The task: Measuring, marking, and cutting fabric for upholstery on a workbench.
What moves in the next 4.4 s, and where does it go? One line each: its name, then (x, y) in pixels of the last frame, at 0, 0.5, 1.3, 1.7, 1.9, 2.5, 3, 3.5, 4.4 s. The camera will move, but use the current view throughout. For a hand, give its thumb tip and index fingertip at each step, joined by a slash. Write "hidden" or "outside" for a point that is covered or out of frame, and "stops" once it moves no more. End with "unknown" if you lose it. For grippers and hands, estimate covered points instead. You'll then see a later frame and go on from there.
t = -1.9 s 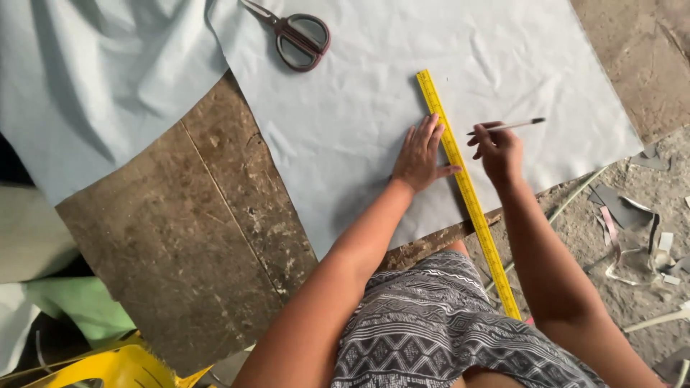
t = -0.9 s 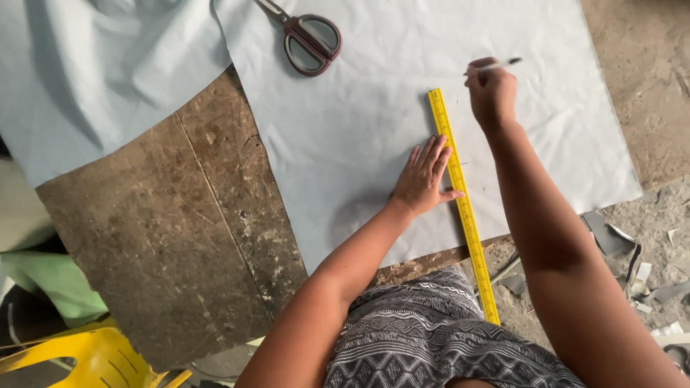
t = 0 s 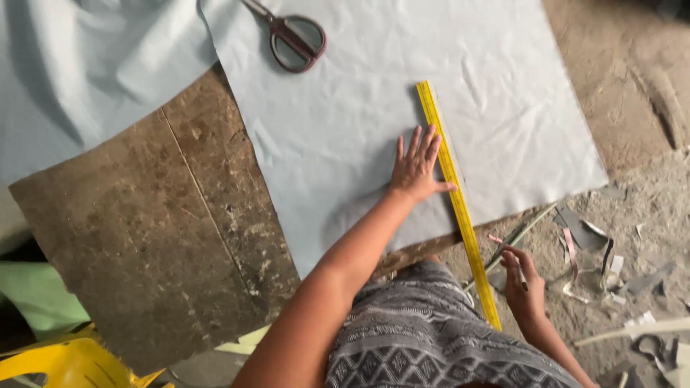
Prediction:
yellow ruler: (460, 208) (350, 223) (344, 253) (338, 238) (338, 238) (325, 263) (429, 222) (441, 167) (442, 164)
ballpoint pen: (515, 267) (410, 325) (386, 211) (368, 184) (365, 135) (450, 274) (566, 247) (536, 121) hidden
left hand: (458, 188)/(438, 132) (346, 224)/(328, 173) (337, 227)/(317, 174) (334, 225)/(315, 174) (332, 225)/(313, 174) (296, 230)/(278, 185) (306, 211)/(266, 194) (313, 205)/(270, 211) (320, 205)/(273, 209)
right hand: (509, 255)/(504, 251) (379, 308)/(380, 308) (349, 217)/(349, 216) (334, 187)/(334, 187) (329, 141)/(331, 144) (432, 262)/(431, 258) (553, 254)/(555, 239) (515, 130)/(516, 120) (498, 153)/(489, 146)

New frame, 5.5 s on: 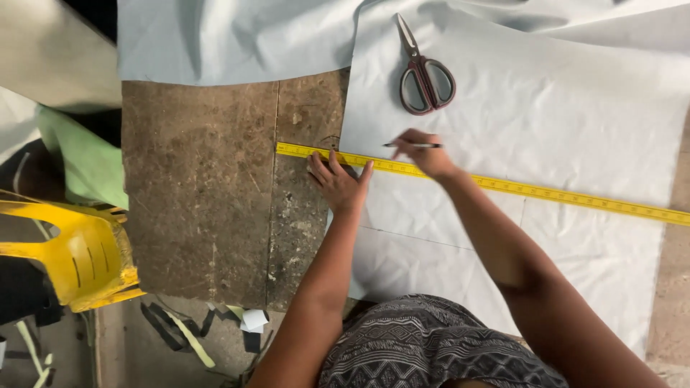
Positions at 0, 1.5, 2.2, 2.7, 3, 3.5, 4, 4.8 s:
ballpoint pen: (413, 145) outside (659, 254) stops
scissors with maroon handles: (419, 67) (455, 131) outside outside (502, 379) (501, 373) (510, 356) (521, 306)
left hand: (372, 164)/(332, 151) (460, 148)/(446, 145) (494, 341)/(505, 307) (490, 326)/(499, 303) (487, 323)/(497, 303) (490, 324)/(492, 322) (490, 337)/(484, 336) (493, 359)/(488, 353)
right hand: (399, 143)/(397, 143) (665, 209)/outside (530, 383)/(515, 377) outside (496, 370)/(487, 361) (497, 359)/(486, 363) (492, 344)/(480, 348) (518, 292)/(503, 298)

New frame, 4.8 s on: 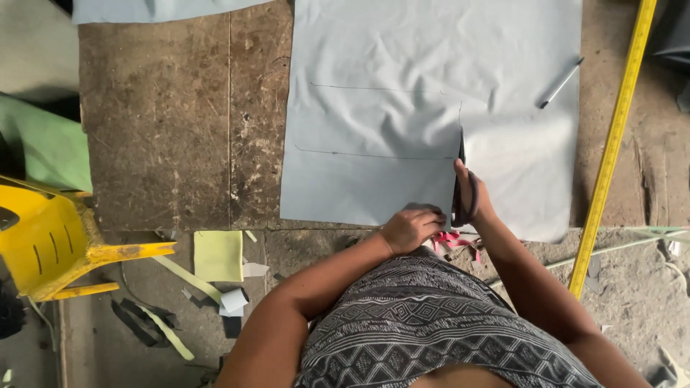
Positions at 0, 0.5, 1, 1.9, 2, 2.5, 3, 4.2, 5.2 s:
scissors with maroon handles: (464, 172) (464, 144) (472, 137) (489, 115) (482, 114) (447, 115) (417, 114) (330, 95) (478, 131)
large pale grey fabric sheet: (442, 81) (442, 81) (455, 67) (450, 69) (449, 68) (446, 56) (436, 50) (489, 101) (489, 101)
grey and black fabric strip: hidden hidden hidden hidden hidden hidden hidden (326, 202) (289, 46)
grey and black fabric strip: hidden hidden hidden hidden hidden hidden hidden (353, 135) (344, 56)
left hand: (445, 229)/(441, 228) (435, 235)/(437, 233) (409, 225)/(407, 224) (454, 151)/(446, 152) (453, 151)/(446, 152) (453, 154)/(447, 157) (449, 160)/(444, 164) (452, 169)/(447, 169) (307, 59)/(298, 44)
right hand: (457, 155)/(451, 179) (459, 126)/(449, 153) (465, 121)/(463, 154) (481, 123)/(502, 128) (475, 123)/(492, 128) (441, 124)/(454, 129) (407, 125)/(422, 128) (316, 102)/(331, 106) (471, 144)/(468, 125)

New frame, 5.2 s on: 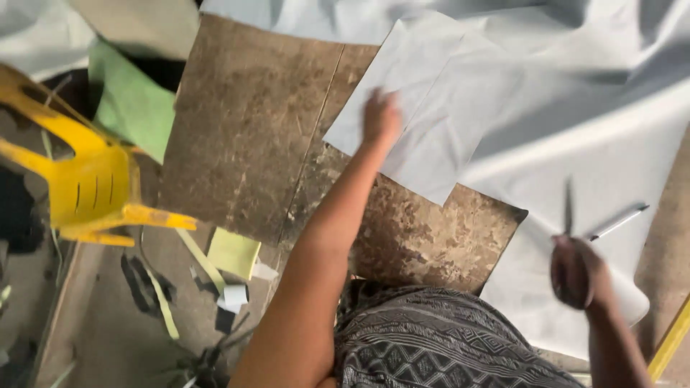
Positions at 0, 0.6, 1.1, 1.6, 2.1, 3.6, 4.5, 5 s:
scissors with maroon handles: (569, 246) (415, 267) (390, 280) (383, 283) (378, 280) (362, 189) (341, 139) (376, 121)
grey and black fabric strip: (388, 92) (384, 128) (348, 160) (350, 172) (346, 184) (316, 192) (311, 183) (312, 176)
grey and black fabric strip: (447, 124) (449, 141) (388, 178) stops
left hand: (401, 109)/(398, 93) (356, 184)/(352, 175) (377, 247)/(381, 222) (373, 251)/(373, 253) (364, 266)/(364, 266) (335, 273)/(332, 273) (336, 265)/(336, 265) (322, 143)/(324, 142)
right hand: (556, 254)/(560, 236) (406, 252)/(397, 268) (384, 272)/(375, 291) (373, 272)/(370, 287) (366, 266)/(366, 280) (353, 174)/(356, 198) (327, 124)/(337, 152) (366, 106)/(370, 130)

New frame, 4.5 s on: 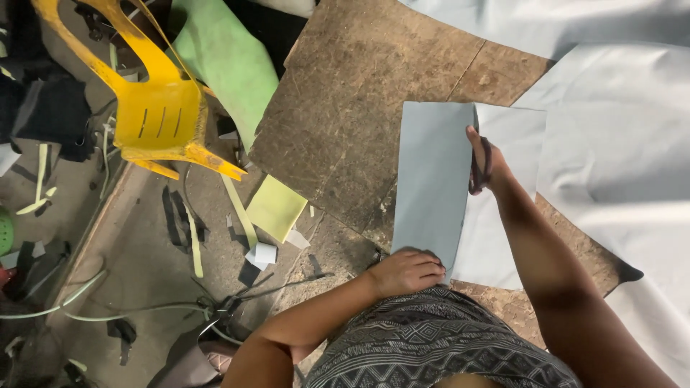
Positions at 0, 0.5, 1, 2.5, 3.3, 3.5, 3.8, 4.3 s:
scissors with maroon handles: (478, 148) (526, 139) (564, 172) (523, 144) (559, 153) (568, 158) (498, 210) (510, 217)
grey and black fabric strip: (433, 185) (434, 180) (441, 145) (430, 187) (451, 178) (456, 193) (447, 180) (454, 190)
left hand: (442, 278)/(441, 276) (461, 147)/(460, 146) (454, 178)/(452, 170) (408, 179)/(396, 163) (448, 172)/(441, 167) (457, 181)/(438, 165) (450, 169)/(424, 156) (459, 178)/(438, 154)
right hand: (472, 129)/(464, 158) (525, 121)/(510, 145) (567, 155)/(544, 173) (492, 159)/(506, 141) (506, 171)/(532, 147) (520, 168)/(539, 147) (484, 222)/(474, 205) (495, 237)/(483, 214)

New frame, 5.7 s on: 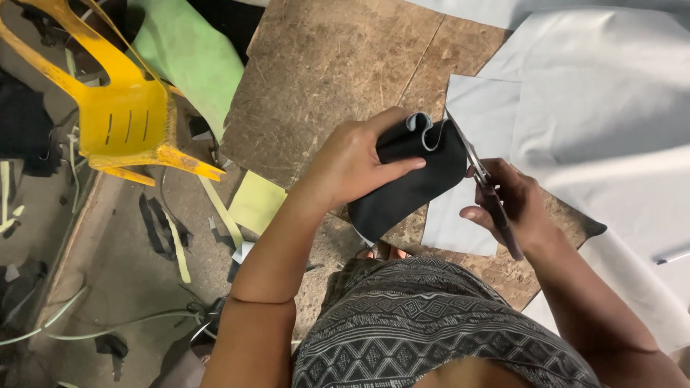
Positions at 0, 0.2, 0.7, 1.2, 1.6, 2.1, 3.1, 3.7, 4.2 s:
scissors with maroon handles: (481, 178) (478, 184) (460, 239) (434, 230) (504, 172) (506, 164) (531, 141) (552, 143) (532, 186)
grey and black fabric strip: (410, 178) (407, 184) (361, 102) stops
grey and black fabric strip: (478, 151) (478, 151) (478, 151) (456, 163) (454, 189) (473, 178) (483, 154) (489, 170) (474, 165)
left hand: (419, 172)/(413, 124) (419, 175)/(415, 125) (336, 115)/(307, 95) (369, 174)/(367, 163) (417, 178)/(401, 170) (438, 176)/(420, 166) (451, 149)/(441, 140) (477, 162)/(468, 140) (460, 160)/(443, 135)
right hand: (460, 213)/(470, 175) (457, 214)/(469, 178) (449, 247)/(448, 229) (424, 230)/(427, 211) (486, 171)/(501, 165) (500, 166)/(511, 163) (508, 142)/(528, 131) (502, 154)/(529, 137) (521, 183)/(507, 166)

